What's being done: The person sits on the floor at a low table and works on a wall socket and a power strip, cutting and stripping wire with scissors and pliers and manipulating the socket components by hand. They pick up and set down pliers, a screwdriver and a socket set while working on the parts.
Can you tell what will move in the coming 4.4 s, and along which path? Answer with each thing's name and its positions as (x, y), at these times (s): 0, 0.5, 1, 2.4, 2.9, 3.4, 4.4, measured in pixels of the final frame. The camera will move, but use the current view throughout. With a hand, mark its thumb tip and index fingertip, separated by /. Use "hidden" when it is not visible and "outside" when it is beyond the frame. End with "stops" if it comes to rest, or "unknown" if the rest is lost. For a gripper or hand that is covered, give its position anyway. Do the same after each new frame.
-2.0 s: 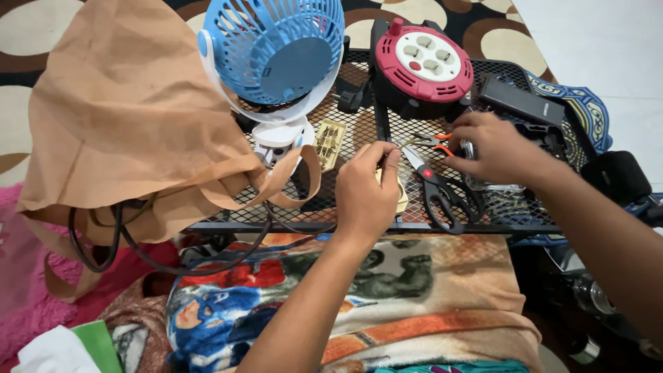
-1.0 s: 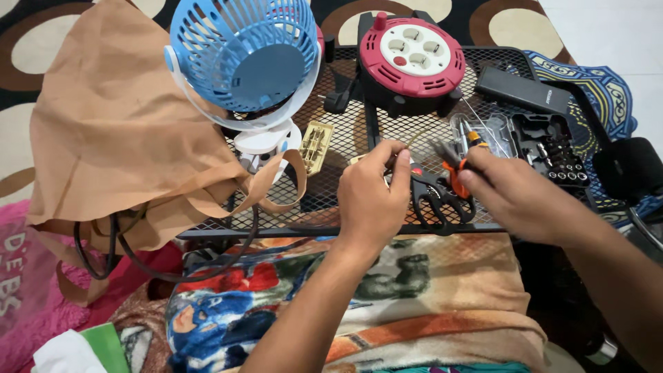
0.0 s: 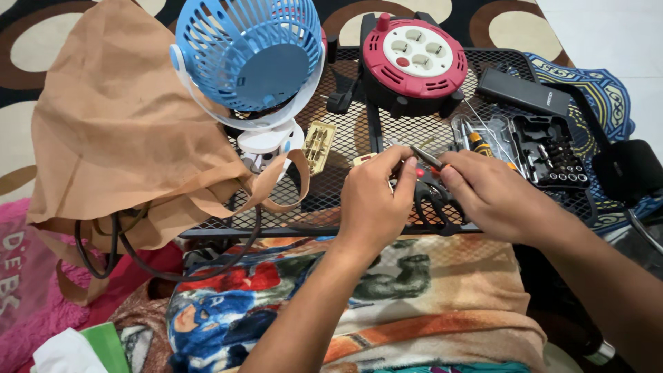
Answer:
orange-handled needle-nose pliers: (435, 163) (433, 176) (437, 182) (434, 173) (418, 165) (435, 161) (439, 165)
short yellow-green wire: (413, 148) (408, 154) (415, 179) (413, 155) (404, 154) (417, 150) (417, 149)
left hand: (413, 160)/(412, 158) (409, 154)/(405, 174) (404, 154)/(409, 185) (413, 162)/(414, 170) (405, 162)/(412, 166) (413, 155)/(427, 159) (415, 153)/(428, 161)
right hand: (442, 172)/(441, 169) (438, 164)/(434, 200) (448, 165)/(432, 202) (440, 175)/(442, 192) (425, 169)/(423, 180) (442, 163)/(436, 168) (447, 164)/(439, 170)

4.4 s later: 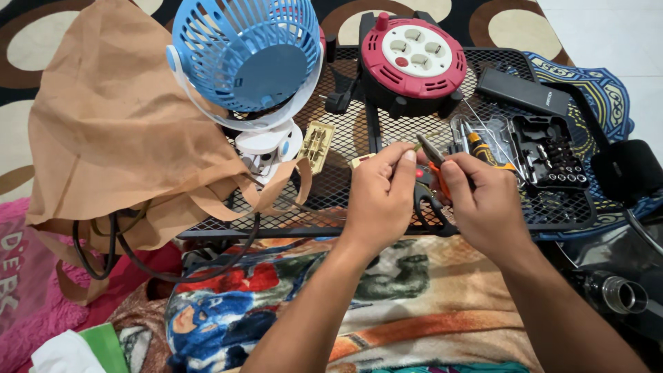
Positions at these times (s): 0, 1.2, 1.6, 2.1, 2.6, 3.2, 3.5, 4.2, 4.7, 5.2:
orange-handled needle-nose pliers: (438, 165) (424, 171) (426, 168) (429, 171) (422, 168) (422, 173) (412, 172) (413, 165) (425, 165) (429, 167)
short yellow-green wire: (416, 149) (422, 179) (421, 149) (415, 154) (412, 182) (416, 149) (417, 146) (424, 141) (420, 144) (416, 146)
left hand: (414, 153)/(427, 161) (412, 151)/(419, 158) (417, 152)/(426, 157) (411, 157)/(428, 161) (408, 153)/(426, 160) (411, 150)/(418, 162) (413, 149)/(420, 159) (427, 144)/(424, 166) (426, 149)/(432, 165) (415, 146)/(419, 166)
right hand: (447, 163)/(438, 170) (449, 168)/(444, 173) (448, 166)/(449, 182) (444, 168)/(439, 173) (436, 167)/(424, 188) (445, 167)/(435, 183) (449, 162)/(439, 176) (454, 160)/(451, 169) (454, 162)/(448, 168) (442, 168)/(435, 173)

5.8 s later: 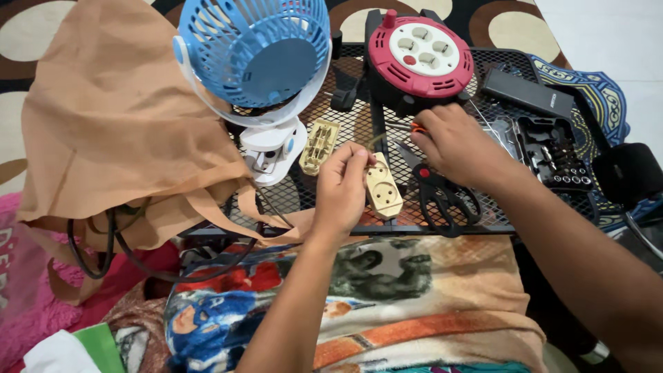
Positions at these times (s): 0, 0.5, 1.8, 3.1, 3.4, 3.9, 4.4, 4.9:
black scissors with red pivot: (433, 186) (433, 186) (475, 210) (471, 206) (468, 207) (458, 195) (427, 172) (430, 187)
short yellow-green wire: (374, 141) (411, 164) (443, 156) (436, 160) (433, 159) (411, 144) (393, 132) (418, 150)
left hand: (363, 151)/(372, 166) (401, 157)/(411, 158) (440, 150)/(435, 155) (438, 169)/(432, 170) (434, 167)/(427, 167) (396, 148)/(396, 149) (386, 138)/(388, 144) (420, 157)/(418, 158)
right hand: (413, 137)/(418, 124) (445, 159)/(457, 132) (504, 241)/(457, 211) (477, 221)/(447, 208) (476, 225)/(449, 211) (454, 219)/(438, 190) (436, 190)/(451, 162) (451, 159)/(453, 126)

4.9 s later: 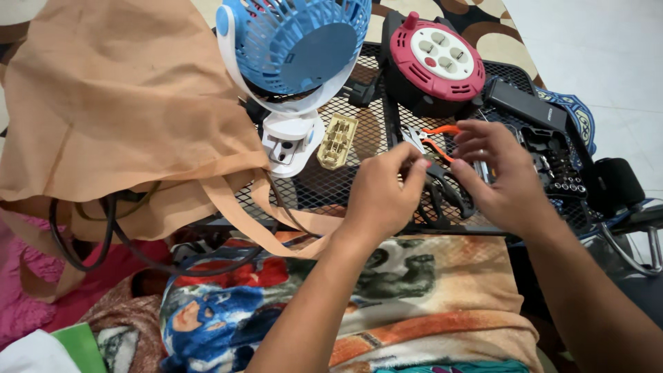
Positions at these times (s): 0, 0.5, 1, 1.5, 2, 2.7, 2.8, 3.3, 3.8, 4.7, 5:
orange-handled needle-nose pliers: (431, 136) (431, 136) (431, 136) (431, 136) (431, 136) (431, 136) (431, 136) (431, 136) (443, 135) (450, 174) (438, 173)
short yellow-green wire: (421, 154) (446, 174) (437, 176) (434, 167) (442, 171) (394, 146) (394, 145) (407, 147) stops
left hand: (425, 159)/(421, 161) (448, 178)/(442, 184) (438, 180)/(427, 181) (436, 167)/(425, 172) (444, 174)/(436, 176) (385, 157)/(385, 167) (382, 156)/(386, 165) (399, 160)/(400, 167) (407, 157)/(406, 169) stops
right hand: (452, 164)/(456, 132) (452, 182)/(450, 178) (443, 186)/(447, 175) (438, 179)/(445, 170) (448, 178)/(450, 168) (432, 189)/(430, 171) (437, 189)/(434, 168) (454, 165)/(452, 130) (458, 128)/(455, 127) (473, 178)/(474, 188) (460, 177)/(461, 185)

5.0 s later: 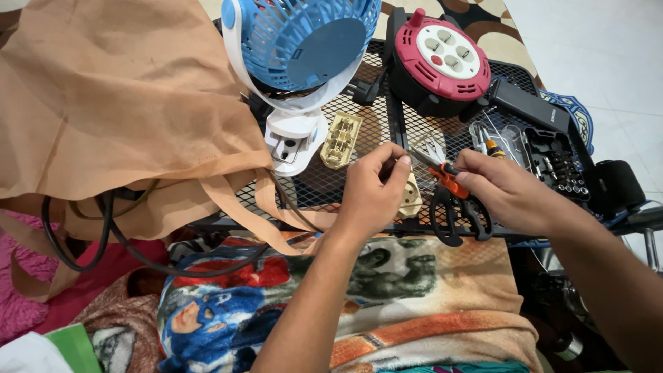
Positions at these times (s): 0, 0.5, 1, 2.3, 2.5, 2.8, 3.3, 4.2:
orange-handled needle-nose pliers: (445, 173) (440, 171) (446, 170) (464, 153) (463, 147) (462, 150) (461, 161) (455, 153)
short yellow-green wire: (413, 145) (417, 146) (424, 145) (422, 139) (422, 148) (423, 160) (424, 181) (416, 142)
left hand: (408, 157)/(406, 166) (409, 160)/(410, 165) (421, 149)/(418, 159) (418, 147)/(409, 160) (420, 145)/(413, 157) (422, 148)/(420, 162) (416, 147)/(427, 160) (413, 137)/(410, 149)
right hand: (462, 176)/(463, 185) (453, 174)/(452, 177) (449, 168)/(434, 177) (432, 165)/(429, 170) (432, 161)/(429, 156) (436, 163)/(432, 157) (437, 160)/(422, 162) (431, 167)/(424, 160)

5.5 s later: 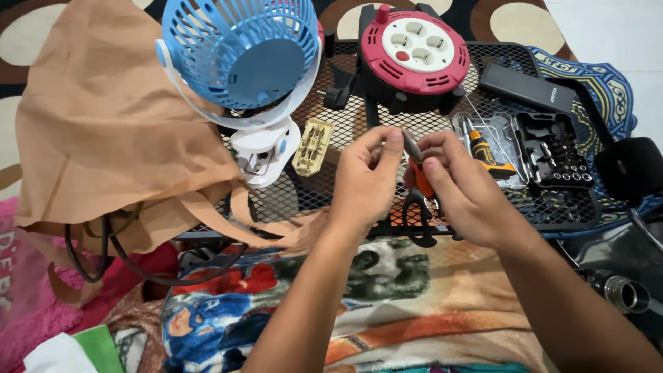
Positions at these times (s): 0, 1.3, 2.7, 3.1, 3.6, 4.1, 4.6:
orange-handled needle-nose pliers: (417, 164) (413, 163) (434, 181) (439, 178) (447, 178) (451, 175) (456, 170)
short yellow-green wire: hidden (401, 107) (428, 131) (423, 131) (418, 132) (413, 132) (426, 159)
left hand: (402, 132)/(414, 142) (398, 116)/(405, 131) (415, 136)/(431, 149) (418, 138)/(434, 157) (426, 135)/(446, 145) (407, 149)/(412, 142) (423, 154)/(429, 160)
right hand: (428, 161)/(417, 151) (599, 141)/(609, 113) (459, 209)/(441, 172) (438, 207)/(431, 167) (436, 205)/(421, 171) (458, 198)/(442, 185) (464, 189)/(454, 192)

